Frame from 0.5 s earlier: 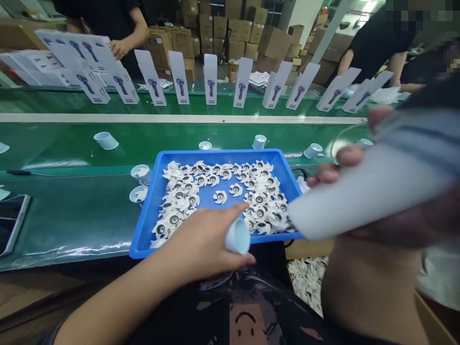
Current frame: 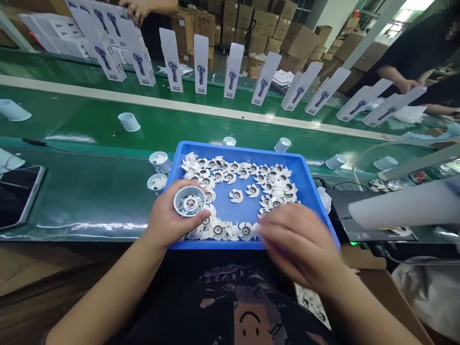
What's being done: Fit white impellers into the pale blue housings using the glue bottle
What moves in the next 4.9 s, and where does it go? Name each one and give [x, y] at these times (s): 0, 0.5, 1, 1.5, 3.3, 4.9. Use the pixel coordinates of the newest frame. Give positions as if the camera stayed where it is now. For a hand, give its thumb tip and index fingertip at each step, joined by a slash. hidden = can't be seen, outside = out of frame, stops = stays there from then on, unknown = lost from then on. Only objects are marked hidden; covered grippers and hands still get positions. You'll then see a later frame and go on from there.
white glue bottle with green cap: [413, 206] [413, 206] [413, 206] [413, 206] outside outside
pale blue housing: [190, 202] [191, 204] [207, 226] [208, 226] [209, 138] [209, 138]
pale blue housing: hidden hidden hidden hidden [185, 170] [203, 193]
white impeller: [246, 231] [237, 229] [233, 215] [210, 228] hidden hidden
left hand: [210, 210]/[199, 192] [208, 212]/[194, 189] [215, 232]/[213, 212] [214, 226]/[216, 212] [192, 178]/[192, 150] [220, 199]/[210, 182]
right hand: [244, 232]/[239, 222] [231, 234]/[236, 227] [231, 219]/[227, 208] [211, 228]/[207, 224] outside/[422, 146] [297, 228]/[288, 207]

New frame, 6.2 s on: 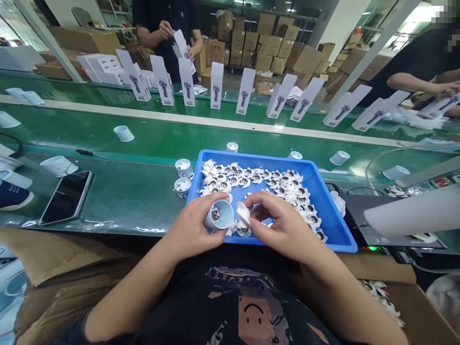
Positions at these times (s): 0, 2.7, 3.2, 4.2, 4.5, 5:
white glue bottle with green cap: [417, 215] [440, 159] outside [418, 183] stops
pale blue housing: [220, 216] [214, 144] stops
pale blue housing: hidden [228, 180] [305, 235] [210, 192] [213, 195] [218, 194]
white impeller: hidden [262, 224] [262, 224] [262, 224] [256, 214] [257, 214]
left hand: [223, 226]/[229, 197] [234, 196]/[234, 158] [320, 253]/[316, 228] [228, 198]/[215, 180] [228, 201]/[217, 182] [229, 204]/[216, 183]
right hand: [249, 222]/[239, 212] [407, 154]/[455, 142] outside/[457, 138] unknown

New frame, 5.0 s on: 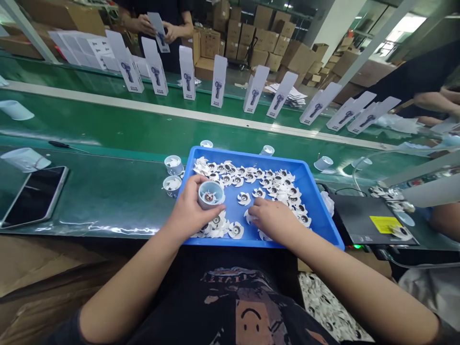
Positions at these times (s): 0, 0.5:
pale blue housing: [211, 196] [216, 213]
left hand: [222, 207]/[209, 184] [221, 228]/[217, 197]

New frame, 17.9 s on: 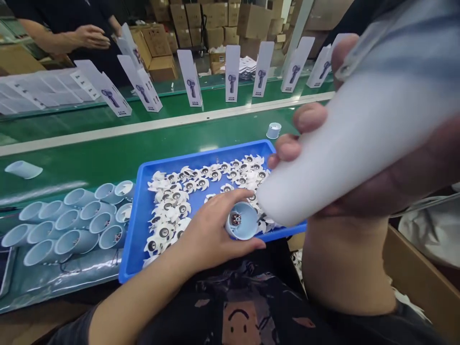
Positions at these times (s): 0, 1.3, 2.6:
white glue bottle with green cap: [363, 129] [362, 171] [362, 171]
pale blue housing: [242, 221] [173, 208] [217, 234]
left hand: [260, 240]/[253, 198] [176, 215]/[162, 192] [205, 238]/[211, 218]

